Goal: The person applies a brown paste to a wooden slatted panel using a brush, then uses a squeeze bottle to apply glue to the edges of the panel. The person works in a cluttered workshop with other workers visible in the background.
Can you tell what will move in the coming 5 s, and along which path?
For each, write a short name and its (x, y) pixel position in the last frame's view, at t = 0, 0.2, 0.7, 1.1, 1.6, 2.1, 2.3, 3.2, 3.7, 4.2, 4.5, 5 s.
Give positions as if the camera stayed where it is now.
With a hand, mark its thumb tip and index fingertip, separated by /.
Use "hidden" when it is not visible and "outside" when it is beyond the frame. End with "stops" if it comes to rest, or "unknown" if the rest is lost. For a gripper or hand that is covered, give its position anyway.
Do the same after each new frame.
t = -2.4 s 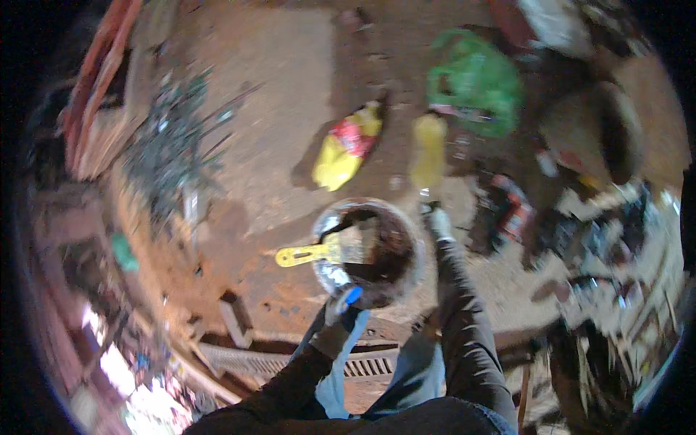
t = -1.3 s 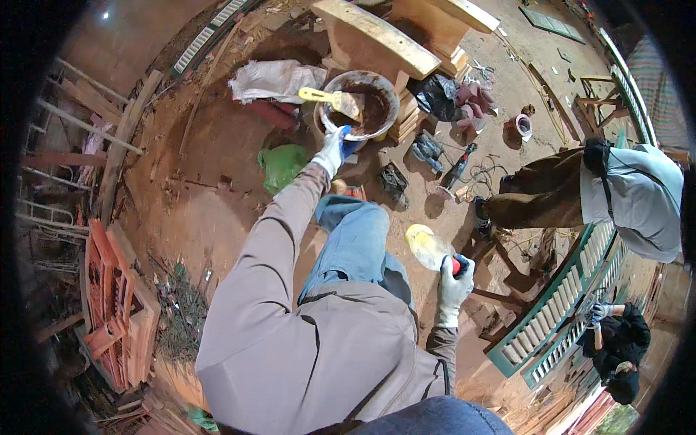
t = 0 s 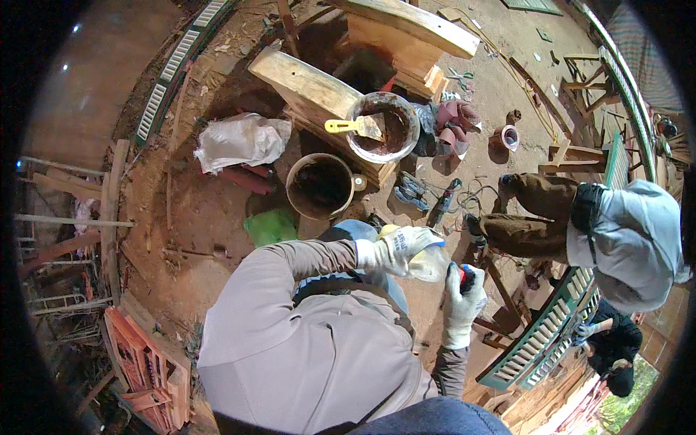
clear plastic bottle of yellow liquid: (420, 258) (421, 281) (418, 313) (382, 273) (334, 207) (333, 188) (332, 184) (330, 168) (326, 168) stops
red bottle cap: (461, 276) (464, 302) (447, 336) (421, 291) (382, 214) (380, 189) (393, 183) (422, 230) (418, 234) stops
left hand: (422, 274)/(444, 243) (418, 298)/(445, 273) (409, 319)/(441, 302) (378, 284)/(408, 261) (339, 219)/(359, 189) (337, 199)/(352, 172) (336, 195)/(354, 170) (337, 168)/(342, 144) (338, 166)/(340, 142) (338, 161)/(338, 142) stops
right hand: (452, 268)/(462, 269) (452, 295)/(461, 295) (446, 340)/(450, 332) (422, 302)/(425, 283) (378, 226)/(384, 201) (375, 194)/(383, 177) (388, 188)/(392, 174) (418, 230)/(427, 222) (414, 234)/(423, 226) stops

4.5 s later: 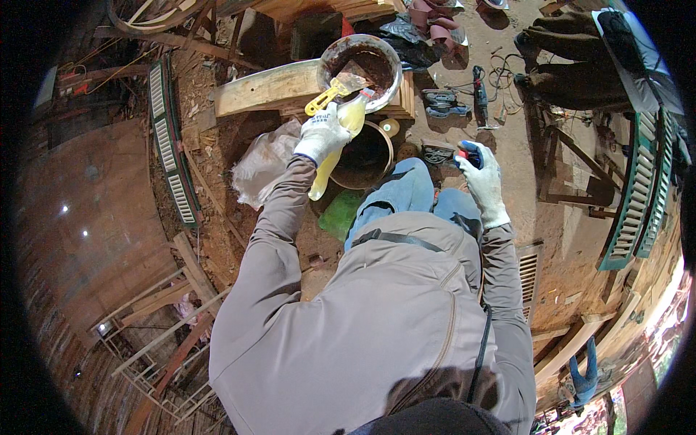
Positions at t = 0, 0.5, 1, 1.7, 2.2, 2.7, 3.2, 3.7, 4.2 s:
clear plastic bottle of yellow liquid: (336, 144) (336, 142) (339, 144) (373, 162) (382, 181) (385, 187) (375, 178) (352, 170) hidden
red bottle cap: (461, 154) (461, 155) (452, 150) (408, 155) (429, 174) (403, 177) (383, 179) (367, 181) hidden
left hand: (348, 131)/(333, 114) (349, 128)/(334, 113) (352, 133)/(336, 108) (379, 173)/(379, 138) (395, 190)/(395, 156) (400, 196)/(398, 166) (382, 190)/(383, 159) (361, 182)/(356, 158) (334, 82)/(348, 81)
right hand: (458, 157)/(464, 145) (457, 160)/(464, 147) (446, 156)/(454, 140) (416, 159)/(410, 147) (427, 178)/(433, 165) (434, 186)/(426, 171) (395, 180)/(413, 173) (385, 179)/(395, 178) (470, 210)/(472, 213)

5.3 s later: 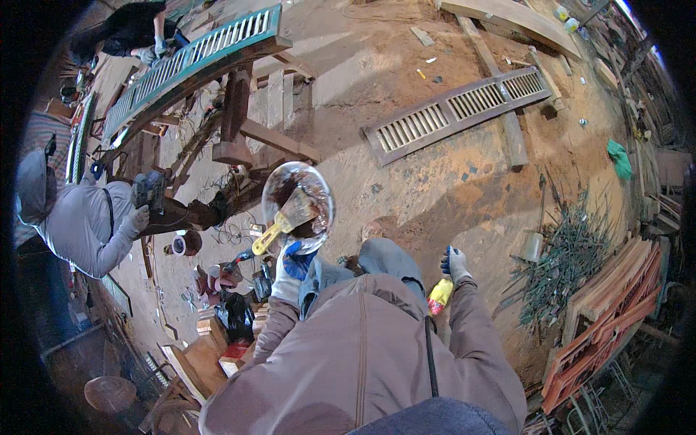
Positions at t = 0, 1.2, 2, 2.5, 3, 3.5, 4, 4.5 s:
white tub of brown paste with yellow scraper: (298, 207) outside outside outside outside outside outside outside
left hand: (298, 242)/(305, 235) (358, 42)/(360, 40) outside outside outside outside outside outside
right hand: (448, 245)/(444, 252) (459, 127)/(458, 136) outside (450, 1)/(448, 4) outside outside outside outside

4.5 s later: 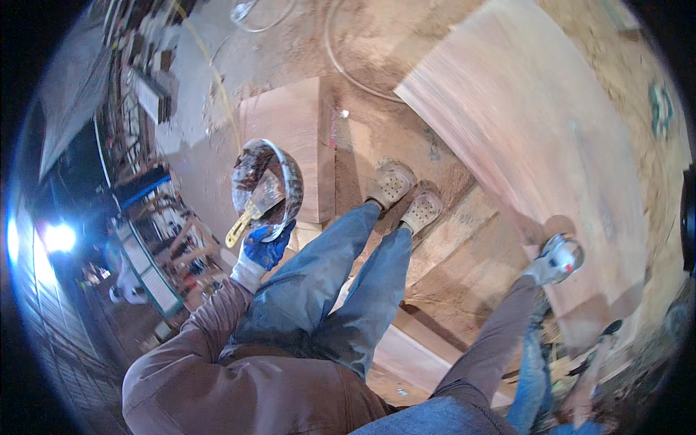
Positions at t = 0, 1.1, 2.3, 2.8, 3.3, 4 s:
white tub of brown paste with yellow scraper: (266, 189) (225, 184) (157, 148) (120, 132) (123, 91) (116, 70)
open tin can of tan powder: (562, 254) outside (131, 41) (113, 71) (110, 47) (106, 35)
white glue squeeze bottle with red nozzle: (563, 260) outside (130, 40) (112, 73) (110, 49) (105, 35)
left hand: (266, 228)/(281, 218) (272, 195)/(273, 189) (171, 144)/(173, 138) (128, 133)/(132, 128) (131, 91)/(132, 87) (120, 69)/(121, 67)
right hand: (554, 247)/(562, 254) outside (153, 24)/(153, 20) (127, 63)/(126, 61) (122, 39)/(120, 38) (113, 27)/(114, 25)

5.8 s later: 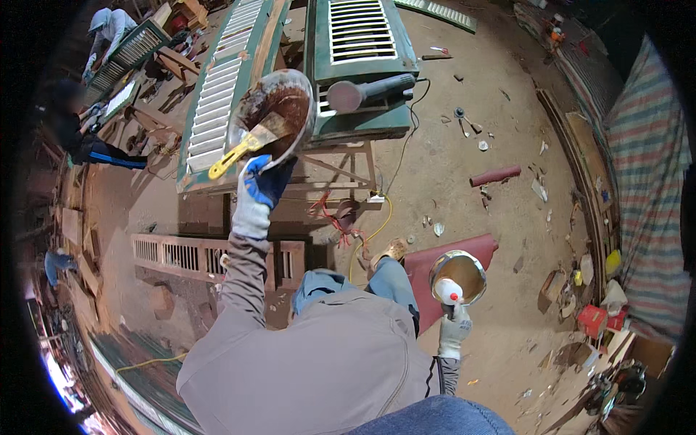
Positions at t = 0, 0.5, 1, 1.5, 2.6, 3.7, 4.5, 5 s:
white tub of brown paste with yellow scraper: (272, 120) (346, 51) (341, 43) (370, 20) stops
open tin can of tan powder: (458, 278) (500, 156) (466, 52) outside outside stops
white glue squeeze bottle with red nozzle: (449, 291) (498, 171) (471, 64) (393, 1) outside (387, 29) (381, 37) (380, 28)
left hand: (263, 159)/(275, 151) (336, 72)/(344, 67) (342, 66)/(343, 65) (409, 50)/(400, 49) (410, 55)/(399, 47) (407, 58)/(400, 60) stops
right hand: (448, 311)/(453, 299) (501, 183)/(503, 183) (478, 71)/(482, 71) (404, 5)/(404, 2) outside (391, 26)/(380, 31) (379, 34)/(374, 42) (380, 24)/(375, 31)

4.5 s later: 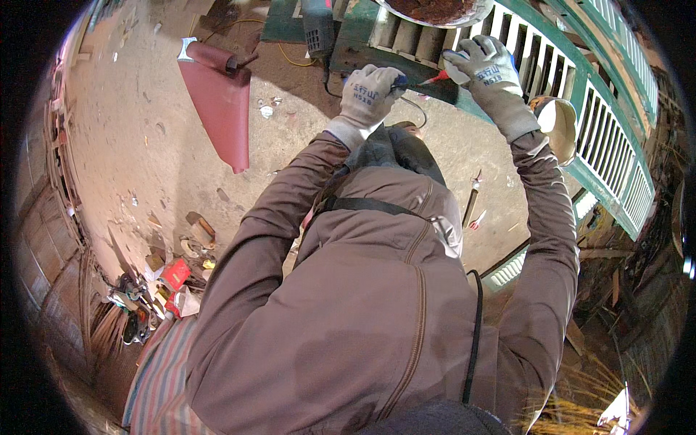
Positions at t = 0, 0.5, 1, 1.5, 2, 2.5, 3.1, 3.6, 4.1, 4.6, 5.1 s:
white glue squeeze bottle with red nozzle: (459, 71) (483, 84) (499, 94) (518, 113) (459, 122) (455, 121) (453, 122) (446, 119) (444, 119) (441, 117) (427, 109)
left hand: (402, 90)/(401, 79) (403, 91)/(398, 77) (402, 91)/(398, 77) (399, 93)/(387, 83) (396, 92)/(385, 88) (399, 102)/(391, 100) (405, 96)/(401, 106) (409, 98)/(400, 110) (387, 121)/(390, 107) (417, 87)/(427, 60) (552, 133)/(560, 138)
right hand: (470, 75)/(448, 52) (492, 89)/(475, 68) (510, 99)/(495, 77) (511, 126)/(526, 96) (438, 126)/(483, 113) (432, 118)/(476, 112) (430, 119)/(473, 113) (422, 116)/(465, 108) (422, 117)/(467, 108) (418, 114)/(458, 105) (414, 108)/(446, 96)

